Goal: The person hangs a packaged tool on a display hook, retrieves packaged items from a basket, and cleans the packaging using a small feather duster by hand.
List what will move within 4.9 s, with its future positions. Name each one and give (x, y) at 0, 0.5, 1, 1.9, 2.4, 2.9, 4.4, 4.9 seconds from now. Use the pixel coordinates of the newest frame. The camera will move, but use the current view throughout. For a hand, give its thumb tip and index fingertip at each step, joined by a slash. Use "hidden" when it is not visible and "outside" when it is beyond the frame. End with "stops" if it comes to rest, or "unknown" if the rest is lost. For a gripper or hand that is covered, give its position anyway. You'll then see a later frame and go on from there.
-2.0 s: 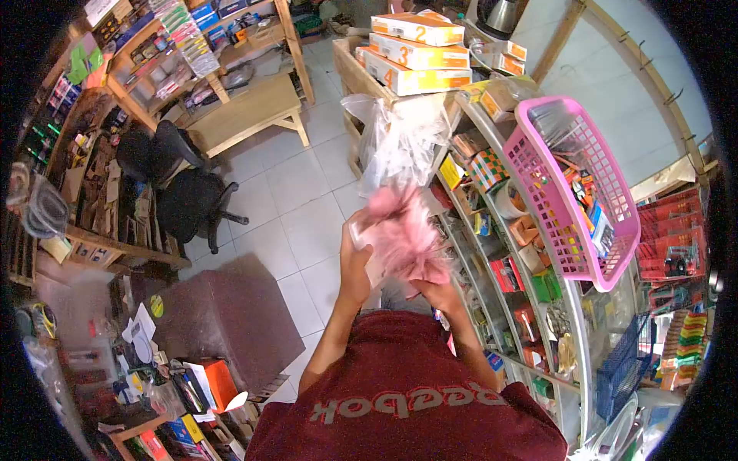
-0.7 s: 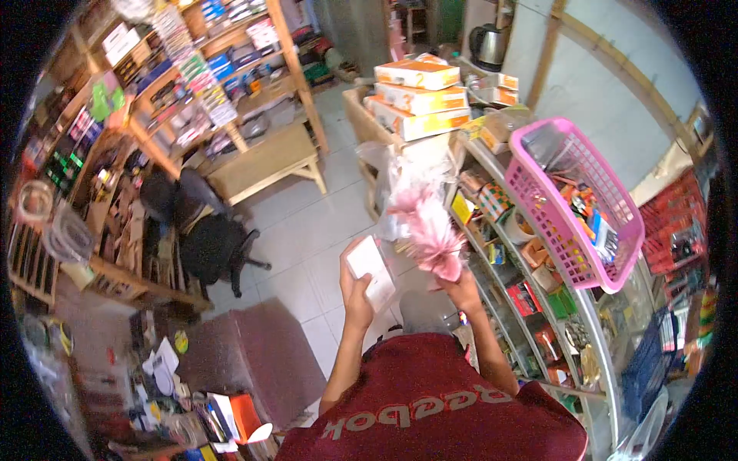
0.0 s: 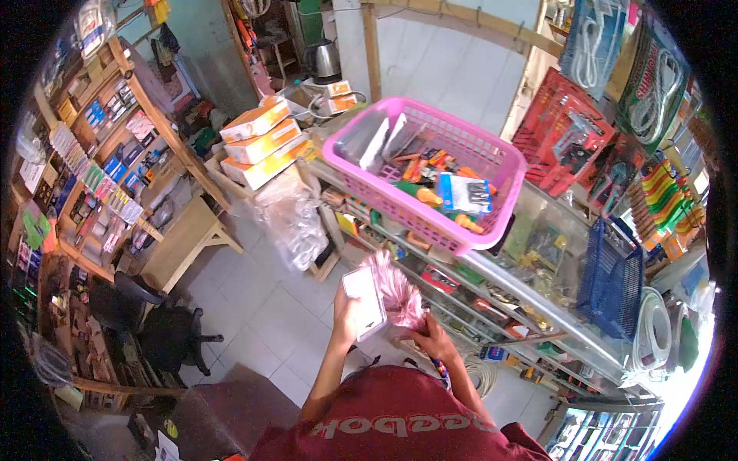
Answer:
pink feather duster: (397, 294) (404, 307) (415, 297) (438, 292) (435, 289) (411, 307) (433, 289) (441, 288)
orange and white blister pack of metal bits: (364, 302) (392, 337) (393, 330) (408, 326) (402, 322) (408, 342) (405, 323) (411, 316)
left hand: (358, 299)/(360, 273) (390, 326)/(382, 305) (390, 328)/(384, 304) (405, 326)/(401, 305) (399, 322)/(392, 297) (401, 325)/(393, 298) (401, 324)/(393, 297) (406, 317)/(400, 291)
right hand: (409, 335)/(417, 318) (441, 344)/(435, 333) (450, 325)/(447, 307) (460, 327)/(457, 329) (461, 319)/(458, 322) (452, 334)/(447, 323) (458, 330)/(454, 314) (461, 328)/(458, 312)

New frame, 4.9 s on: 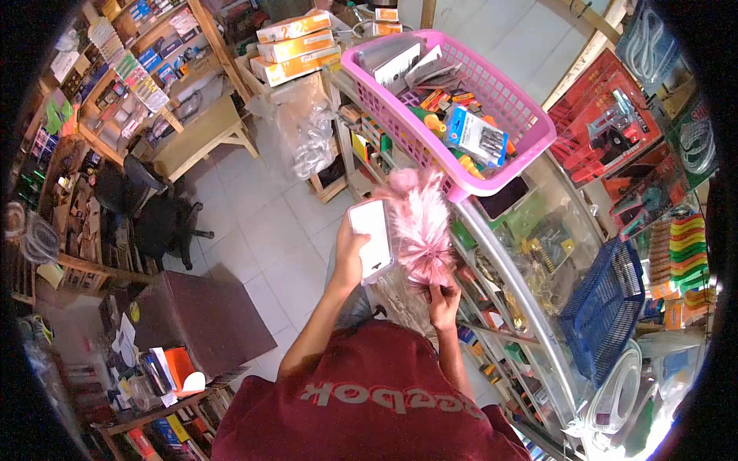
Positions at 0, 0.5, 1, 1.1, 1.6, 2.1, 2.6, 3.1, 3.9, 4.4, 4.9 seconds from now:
pink feather duster: (422, 230) (416, 227) (400, 226) (397, 221) (332, 161) (306, 133) (285, 100) (266, 126) (282, 102) (284, 117) (287, 116)
orange and white blister pack of metal bits: (371, 240) (370, 236) (341, 233) (334, 229) (270, 161) (237, 130) (226, 119) (222, 116) (216, 111) (213, 120) (211, 127)
left hand: (365, 238)/(369, 208) (363, 233)/(369, 205) (335, 232)/(342, 203) (328, 229)/(334, 200) (264, 162)/(271, 139) (235, 132)/(245, 109) (225, 128)/(225, 102) (254, 144)/(256, 132) (213, 125)/(213, 103) (214, 128)/(212, 109) (212, 133)/(213, 116)
right hand: (429, 281)/(432, 264) (427, 272)/(429, 255) (415, 273)/(409, 270) (408, 268)/(403, 266) (349, 206)/(349, 191) (315, 177)/(317, 161) (294, 149)/(292, 129) (301, 160)/(288, 139) (289, 150)/(287, 134) (299, 163)/(296, 145) (304, 154)/(304, 140)

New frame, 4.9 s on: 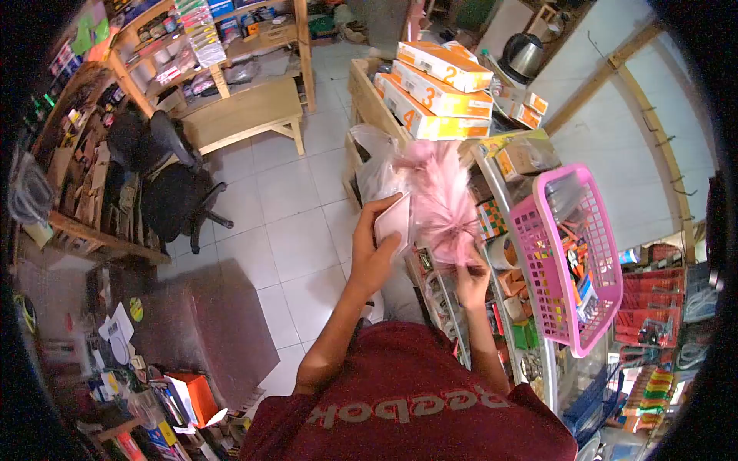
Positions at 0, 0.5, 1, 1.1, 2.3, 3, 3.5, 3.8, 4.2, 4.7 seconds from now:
pink feather duster: (444, 205) (404, 216) (425, 208) (419, 213) (450, 219) (428, 198) (455, 196) (440, 218) (465, 203) (441, 198)
orange and white blister pack of metal bits: (394, 221) (363, 234) (372, 228) (382, 225) (386, 225) (370, 214) (402, 215) (401, 207) (403, 206) (395, 191)
left hand: (398, 236)/(397, 201) (385, 228)/(371, 196) (391, 219)/(382, 203) (399, 218)/(394, 203) (402, 220)/(402, 206) (381, 214)/(377, 197) (400, 225)/(387, 214) (393, 221)/(374, 214) (394, 216)/(374, 212) (391, 211)/(368, 207)
right hand: (455, 265)/(459, 248) (435, 270)/(439, 249) (439, 273)/(442, 250) (442, 272)/(446, 250) (465, 281)/(465, 259) (463, 256)/(463, 236) (471, 245)/(465, 246) (459, 256)/(455, 259) (472, 258)/(465, 260) (452, 245)/(447, 254)

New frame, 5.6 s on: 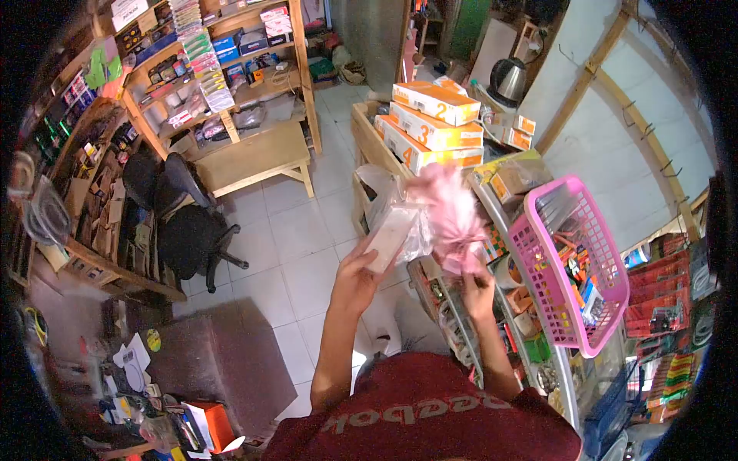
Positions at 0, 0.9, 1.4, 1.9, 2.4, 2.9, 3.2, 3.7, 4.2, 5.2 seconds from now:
pink feather duster: (452, 217) (455, 218) (415, 226) (406, 241) (360, 282) (347, 291) (358, 277) (337, 287) (381, 258) (381, 253)
orange and white blister pack of metal bits: (390, 237) (370, 248) (340, 262) (328, 265) (319, 278) (311, 290) (306, 297) (315, 282) (324, 268) (331, 274)
left hand: (374, 252)/(381, 232) (358, 263)/(368, 249) (345, 266)/(346, 249) (332, 275)/(334, 258) (296, 287)/(321, 266) (287, 293)/(308, 270) (276, 294)/(298, 270) (297, 287)/(316, 269) (290, 263)/(312, 242) (301, 268)/(327, 252)
right hand: (464, 277)/(461, 265) (451, 275)/(451, 259) (432, 289)/(432, 274) (429, 291)/(428, 281) (409, 314)/(403, 297) (396, 314)/(389, 300) (403, 307)/(401, 301) (391, 312)/(382, 298) (402, 307)/(399, 293) (408, 304)/(404, 297)

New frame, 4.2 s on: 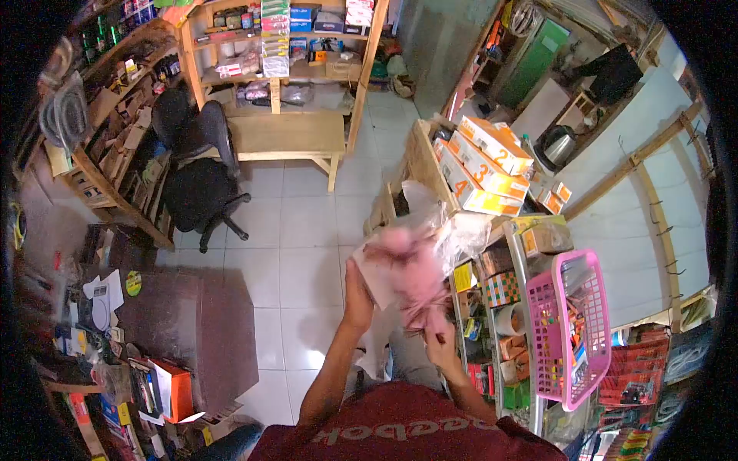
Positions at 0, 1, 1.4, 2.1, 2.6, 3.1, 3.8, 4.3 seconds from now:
pink feather duster: (417, 277) (420, 272) (427, 282) (440, 290) (432, 287) (466, 274) (513, 299) (503, 312)
orange and white blister pack of metal bits: (376, 272) (381, 280) (398, 289) (423, 283) (435, 275) (446, 267) (490, 281) (512, 287)
left hand: (344, 257)/(368, 242) (356, 266)/(379, 256) (381, 269)/(401, 261) (408, 267)/(422, 259) (418, 258)/(435, 253) (434, 253)/(445, 248) (476, 264)/(488, 261) (503, 280)/(514, 276)
right hand: (424, 328)/(425, 313) (432, 326)/(430, 319) (436, 334)/(449, 314) (449, 331)/(445, 331) (452, 326)/(445, 324) (462, 313)/(456, 323) (493, 331)/(489, 336) (492, 352)/(495, 346)

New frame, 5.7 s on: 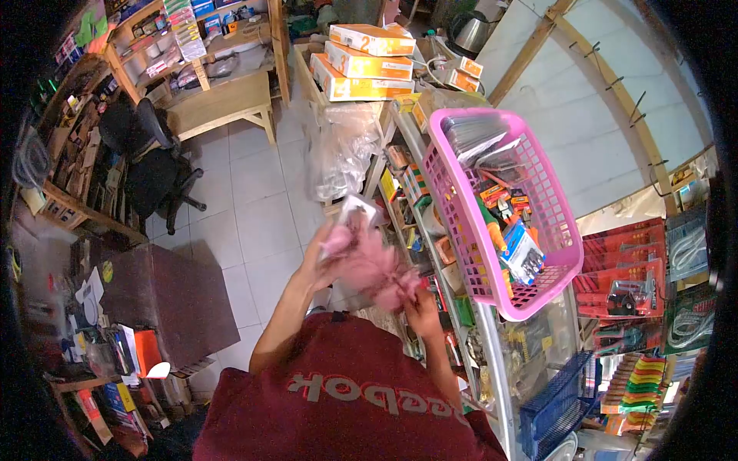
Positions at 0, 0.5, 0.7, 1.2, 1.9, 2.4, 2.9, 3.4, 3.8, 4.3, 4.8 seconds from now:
pink feather duster: (371, 265) (416, 240) (385, 244) (360, 240) (359, 248) (347, 248) (323, 245) (295, 219) (330, 212) (359, 196) (348, 213)
orange and white blister pack of metal bits: (352, 225) (336, 232) (339, 232) (332, 262) (305, 274) (297, 271) (291, 258) (265, 178) (243, 164) (291, 162) (324, 164)
left hand: (332, 223)/(356, 218) (336, 228)/(340, 216) (347, 228)/(342, 210) (336, 241)/(339, 217) (293, 244)/(324, 257) (286, 234)/(315, 245) (272, 210)/(300, 211) (246, 199)/(257, 174) (212, 165)/(234, 140) (261, 156)/(280, 137) (301, 154)/(321, 138)
right hand: (407, 290)/(411, 291) (407, 281)/(404, 285) (396, 285)/(398, 283) (386, 285)/(388, 273) (390, 290)/(388, 283) (374, 287)/(378, 285) (354, 286)/(353, 279) (319, 273)/(320, 259) (337, 259)/(339, 251) (351, 246)/(353, 239) (359, 259)/(361, 248)

